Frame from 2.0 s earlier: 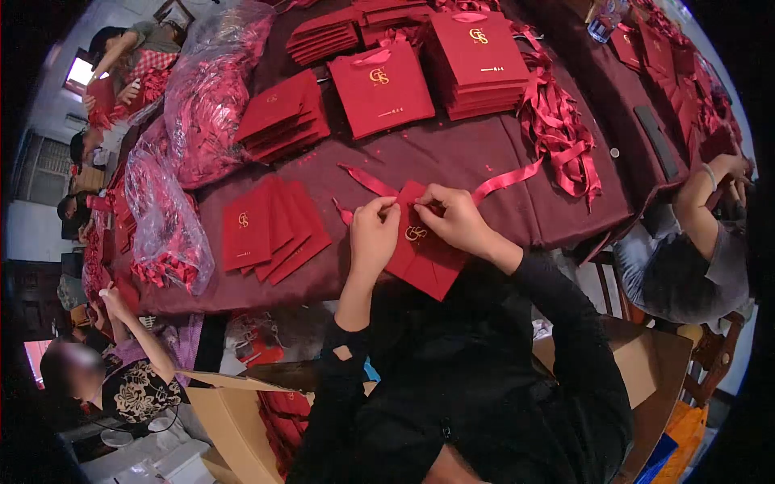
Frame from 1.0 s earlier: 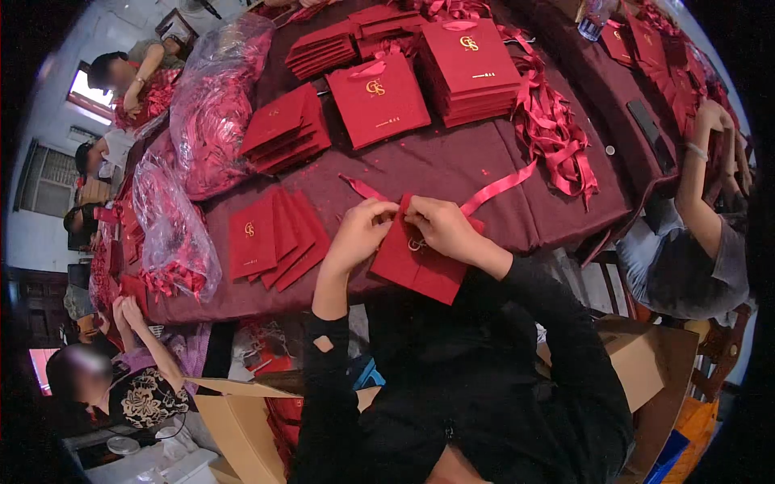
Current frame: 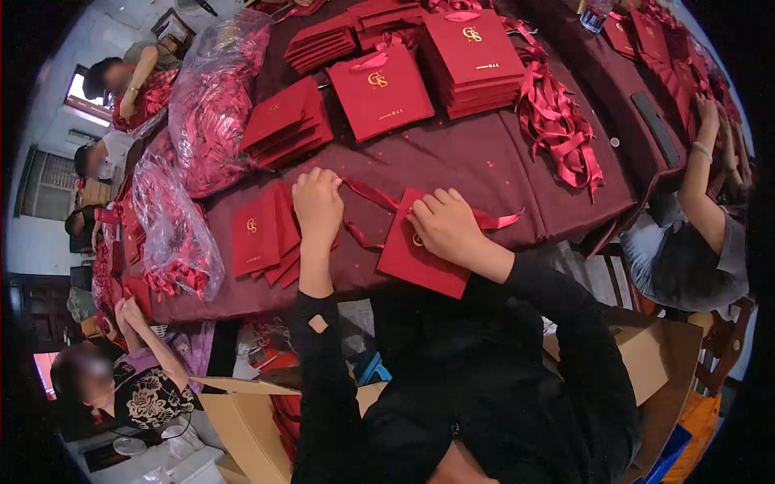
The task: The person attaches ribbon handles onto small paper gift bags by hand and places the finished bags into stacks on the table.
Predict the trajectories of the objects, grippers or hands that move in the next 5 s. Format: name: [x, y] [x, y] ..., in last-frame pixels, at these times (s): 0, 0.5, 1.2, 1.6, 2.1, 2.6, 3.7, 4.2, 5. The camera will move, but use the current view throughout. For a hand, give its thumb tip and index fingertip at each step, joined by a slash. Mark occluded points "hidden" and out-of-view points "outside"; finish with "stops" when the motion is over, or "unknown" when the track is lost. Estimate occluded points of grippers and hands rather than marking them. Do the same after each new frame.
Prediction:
red paper gift bag with gold logo: [430, 244] [430, 244] [432, 235] [440, 234] [441, 233] [440, 234] [444, 228] [381, 114] [382, 89]
red satin ribbon: [394, 204] [405, 198] [439, 212] [430, 217] [431, 214] [428, 215] [410, 216] [353, 77] [376, 61]
left hand: [334, 179]/[331, 180] [410, 258]/[383, 239] [400, 250]/[381, 235] [388, 250]/[386, 239] [389, 249]/[389, 238] [386, 254]/[391, 243] [317, 222]/[314, 218] [269, 178]/[243, 163] [366, 112]/[330, 104]
right hand: [412, 222]/[420, 213] [412, 221]/[412, 193] [479, 226]/[470, 245] [415, 248]/[412, 240] [410, 246]/[412, 240] [407, 251]/[409, 241] [407, 283]/[410, 243] [430, 105]/[435, 88] [384, 143]/[380, 91]

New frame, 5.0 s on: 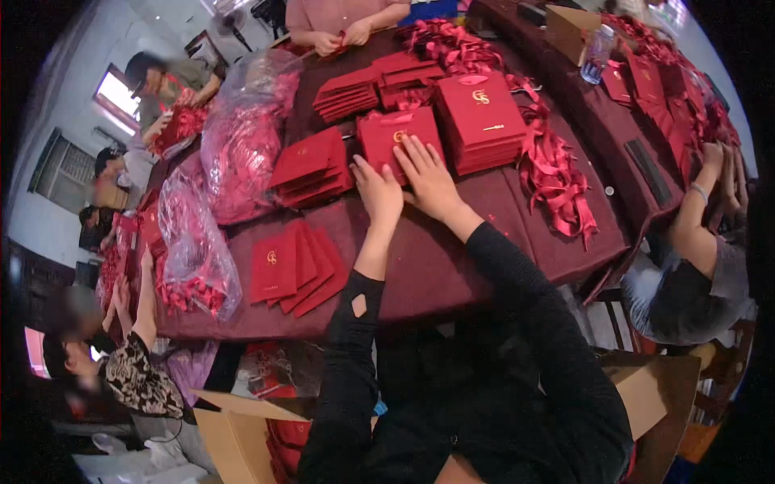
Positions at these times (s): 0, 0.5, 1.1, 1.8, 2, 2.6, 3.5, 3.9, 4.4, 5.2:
red paper gift bag with gold logo: [274, 266] [281, 264] [426, 279] [429, 279] [423, 279] [420, 286] [425, 290] [423, 291] [423, 294] [431, 291]
red satin ribbon: hidden hidden hidden hidden [502, 185] [481, 221] [481, 227] [477, 225] [477, 227] [484, 237]
left hand: [385, 165]/[353, 156] [308, 276]/[282, 267] [419, 251]/[398, 234] [423, 252]/[411, 237] [420, 250]/[406, 236] [390, 250]/[389, 248] [394, 255]/[394, 247] [394, 259]/[395, 254] [398, 257]/[398, 249] [381, 253]/[382, 248]
right hand: [399, 195]/[398, 148] [389, 202]/[383, 158] [434, 246]/[433, 227] [529, 192]/[526, 184] [498, 176]/[491, 168] [412, 254]/[417, 247] [406, 255]/[414, 255] [411, 259]/[415, 260] [406, 256]/[413, 256] [422, 272]/[425, 258]

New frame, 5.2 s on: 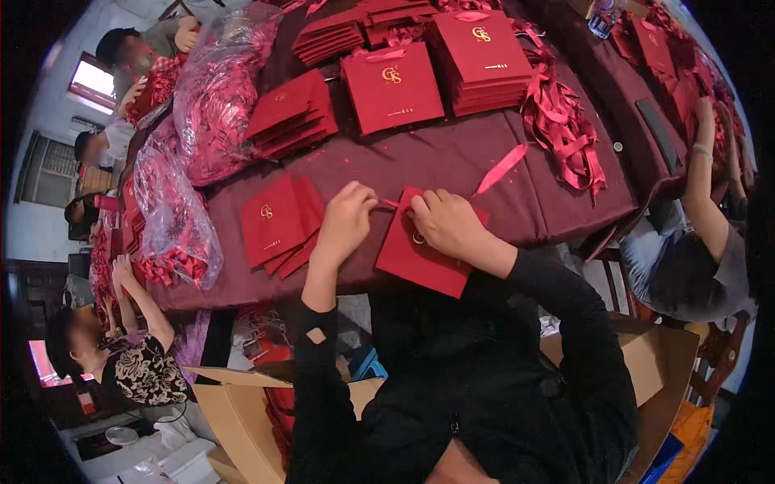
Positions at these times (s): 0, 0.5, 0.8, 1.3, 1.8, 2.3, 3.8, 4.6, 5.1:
red paper gift bag with gold logo: [429, 244] [428, 243] [432, 242] [433, 236] [434, 239] [436, 231] [438, 231] [434, 231] [425, 202]
red satin ribbon: [487, 184] [436, 207] [437, 206] [452, 214] [457, 216] [427, 196] [433, 207] [400, 230] [371, 184]
left hand: [371, 202]/[371, 197] [343, 193]/[339, 186] [408, 256]/[385, 237] [404, 251]/[380, 240] [393, 245]/[378, 237] [380, 241]/[377, 237] [390, 254]/[393, 243] [309, 252]/[309, 249] [321, 273]/[259, 282]
right hand: [417, 222]/[421, 206] [416, 212]/[428, 209] [421, 216]/[437, 208] [532, 246]/[529, 257] [542, 246]/[533, 257] [415, 224]/[414, 226] [404, 252]/[409, 238] [411, 253]/[422, 225] [440, 222]/[450, 203]

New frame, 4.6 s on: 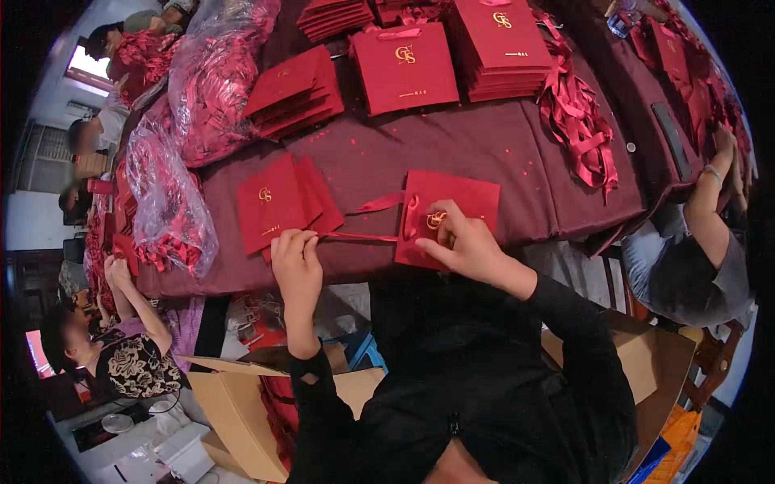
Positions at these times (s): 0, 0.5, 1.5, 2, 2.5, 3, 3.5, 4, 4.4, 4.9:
red paper gift bag with gold logo: [447, 221] [447, 193] [448, 224] [445, 232] [442, 235] [441, 238] [445, 230] [448, 233] [450, 234] [463, 235]
red satin ribbon: [409, 218] [548, 166] [453, 139] [424, 157] [415, 164] [410, 164] [410, 160] [435, 156] stops
red satin ribbon: hidden hidden hidden [589, 43] [478, 157] [453, 212] [605, 288] [521, 255] stops
left hand: [311, 240]/[311, 236] [331, 269]/[262, 282] [432, 198]/[409, 154] [416, 205]/[406, 177] [411, 207]/[403, 197] [406, 208]/[403, 200] [406, 203]/[399, 201] [404, 203]/[404, 204] [408, 206]/[405, 204] [413, 219]/[422, 205]
right hand: [422, 244]/[434, 215] [462, 215]/[473, 195] [595, 98]/[598, 95] outside [509, 185]/[507, 194] [481, 190]/[483, 191] [545, 286]/[523, 270] [427, 214]/[430, 215] [425, 206]/[430, 212] [437, 216]/[446, 211]

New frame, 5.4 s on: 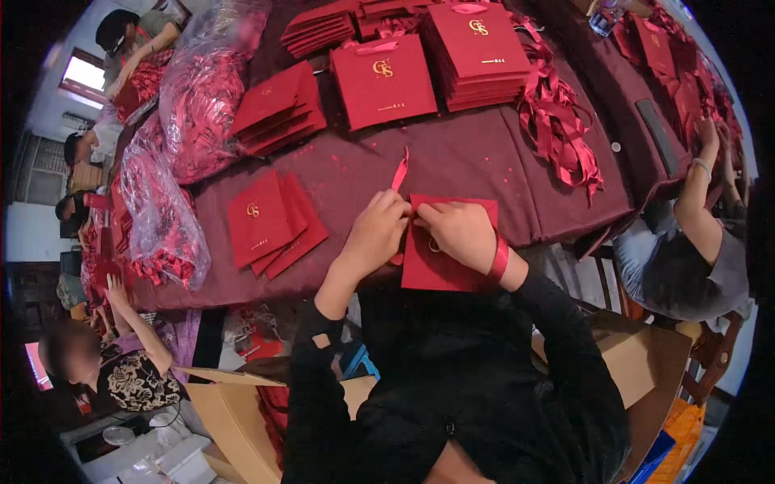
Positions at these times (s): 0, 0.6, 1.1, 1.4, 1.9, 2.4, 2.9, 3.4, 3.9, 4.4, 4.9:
red paper gift bag with gold logo: [449, 243] [442, 237] [443, 236] stops
red satin ribbon: [400, 174] [400, 174] [400, 174] [400, 174] [415, 150] [425, 158] [421, 158] stops
red satin ribbon: [499, 257] [428, 215] [417, 211] [422, 212] [438, 206] [444, 219] [438, 220] [429, 219] [422, 217] [413, 219] [407, 215]
left hand: [405, 222]/[407, 211] [357, 190]/[358, 187] [348, 151]/[343, 148] [358, 219]/[350, 204] [412, 254]/[388, 226] [408, 253]/[389, 235] [399, 252]/[392, 236] [398, 253]/[393, 235] [388, 243]/[393, 232] [354, 235]/[354, 228] [316, 236]/[314, 229]
right hand: [421, 230]/[429, 221] [442, 219]/[442, 201] [447, 222]/[444, 206] [447, 219]/[448, 203] [502, 259]/[505, 252] [434, 240]/[430, 237] [416, 245]/[416, 241] [410, 241]/[414, 237] [405, 246]/[411, 235] [403, 253]/[422, 248] [407, 243]/[412, 232]

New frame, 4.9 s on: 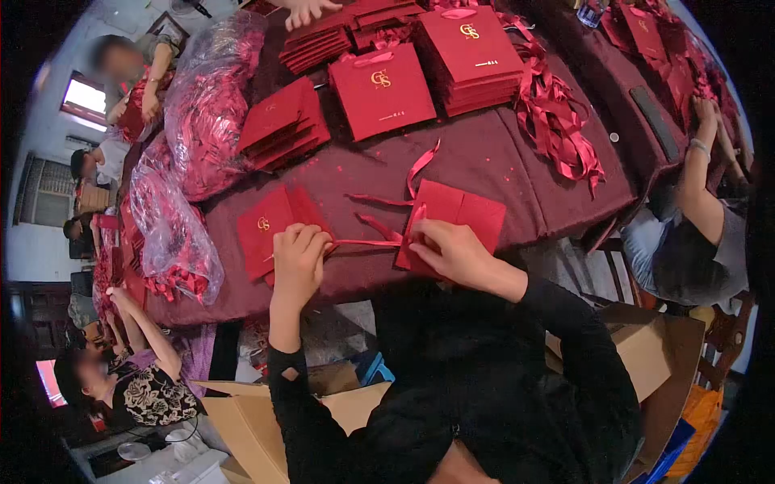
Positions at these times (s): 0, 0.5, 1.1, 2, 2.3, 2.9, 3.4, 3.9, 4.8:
red paper gift bag with gold logo: [451, 232] [441, 220] [378, 91] [379, 82] [372, 91] hidden hidden hidden hidden
red satin ribbon: [414, 220] [407, 208] [368, 58] [370, 56] [361, 70] hidden hidden hidden hidden
stack of red gift bags with ribbon handles: [383, 99] [383, 99] [383, 99] [382, 91] [375, 102] [375, 167] [372, 119] [374, 100] [377, 90]
left hand: [326, 245]/[325, 238] [323, 217]/[321, 209] [361, 117]/[329, 103] [359, 87]/[324, 95] [362, 103]/[364, 108] [366, 193]/[362, 163] [347, 118]/[345, 109] [353, 90]/[356, 98] [286, 254]/[251, 237]
right hand: [415, 247]/[420, 235] [427, 275]/[422, 226] [413, 79]/[423, 63] [397, 123]/[378, 81] [386, 133]/[372, 89] [426, 150]/[397, 127] [390, 83]/[415, 77] [376, 107]/[380, 62] [379, 123]/[373, 71]

